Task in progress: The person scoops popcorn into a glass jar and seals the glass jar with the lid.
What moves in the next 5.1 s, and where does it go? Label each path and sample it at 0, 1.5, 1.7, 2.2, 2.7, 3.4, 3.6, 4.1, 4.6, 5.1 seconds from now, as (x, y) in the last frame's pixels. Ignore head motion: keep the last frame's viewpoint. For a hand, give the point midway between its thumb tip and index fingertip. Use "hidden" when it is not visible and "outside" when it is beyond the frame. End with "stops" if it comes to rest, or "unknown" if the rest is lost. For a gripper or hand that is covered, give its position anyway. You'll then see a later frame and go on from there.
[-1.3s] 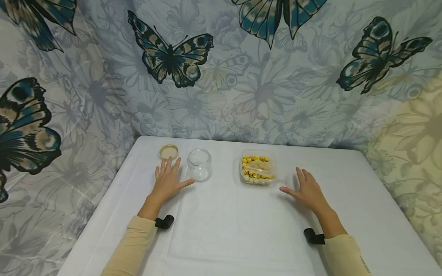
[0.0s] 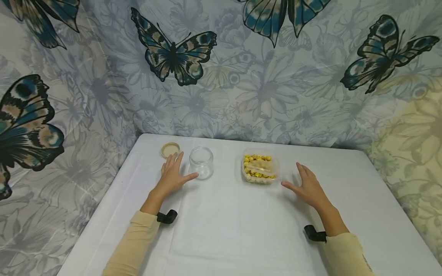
clear plastic scoop: (264, 169) (264, 169) (264, 169) (264, 169) (264, 169) (264, 169) (264, 169) (264, 168) (269, 165) (277, 161)
left hand: (195, 163) (215, 150) (220, 149) (233, 155) (246, 162) (254, 166) stops
right hand: (297, 172) (294, 169) (295, 168) (293, 169) (292, 169) (294, 169) (293, 170) (290, 172) (297, 165) (303, 153)

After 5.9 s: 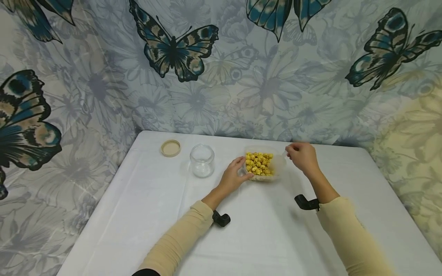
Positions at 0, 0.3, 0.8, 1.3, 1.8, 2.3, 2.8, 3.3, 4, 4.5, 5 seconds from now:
clear plastic scoop: (278, 162) (275, 165) (269, 168) (269, 168) (268, 167) (268, 166) stops
right hand: (293, 149) (297, 155) (291, 165) (292, 167) (297, 167) (299, 166) (300, 164) stops

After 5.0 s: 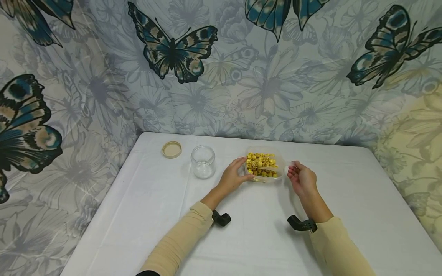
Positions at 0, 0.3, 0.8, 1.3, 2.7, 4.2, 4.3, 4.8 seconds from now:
clear plastic scoop: (270, 163) (270, 162) (269, 160) (266, 156) (259, 149) (236, 147) (235, 148) (230, 149)
left hand: (257, 167) (257, 167) (256, 165) (254, 161) (232, 150) (208, 152) (208, 153) (206, 156)
right hand: (302, 161) (302, 160) (300, 158) (299, 155) (289, 146) (265, 143) (263, 144) (258, 145)

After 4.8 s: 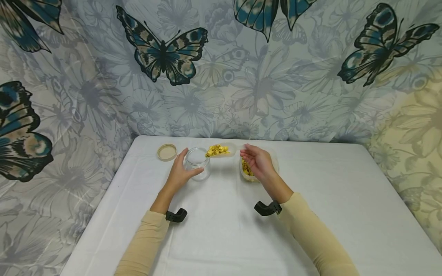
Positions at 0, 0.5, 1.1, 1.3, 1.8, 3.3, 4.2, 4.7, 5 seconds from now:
clear plastic scoop: (224, 150) (221, 151) (217, 149) (216, 149) (216, 146) (218, 145) (217, 145) (221, 143) (223, 143)
right hand: (251, 145) (249, 146) (243, 140) (240, 138) (238, 134) (239, 132) (240, 131) (244, 130) (247, 130)

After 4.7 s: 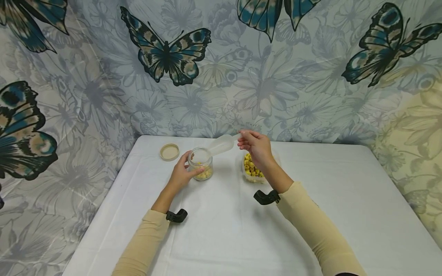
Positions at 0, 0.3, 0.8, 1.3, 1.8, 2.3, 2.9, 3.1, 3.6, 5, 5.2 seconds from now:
clear plastic scoop: (223, 143) (225, 143) (229, 141) (236, 138) (242, 138) (253, 136) (265, 142) (267, 143) (273, 148) (275, 155) (276, 155)
left hand: (203, 159) (203, 159) (203, 159) (204, 155) (210, 152) (217, 150) (230, 149) (234, 151) (243, 158) (253, 167) (253, 167)
right hand: (246, 131) (249, 131) (255, 128) (262, 125) (269, 124) (281, 124) (293, 128) (294, 129) (297, 133) (288, 141) (288, 141)

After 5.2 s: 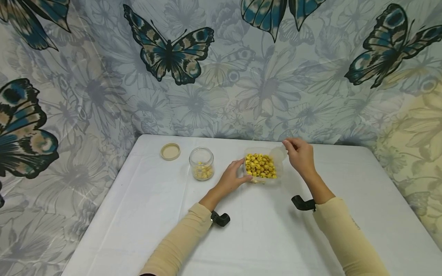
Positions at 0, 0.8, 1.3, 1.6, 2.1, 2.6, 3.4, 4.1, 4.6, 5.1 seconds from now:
clear plastic scoop: (278, 156) (273, 164) (268, 169) (268, 170) (268, 170) (268, 169) stops
right hand: (290, 142) (294, 151) (289, 161) (290, 162) (291, 162) (293, 163) (297, 162) stops

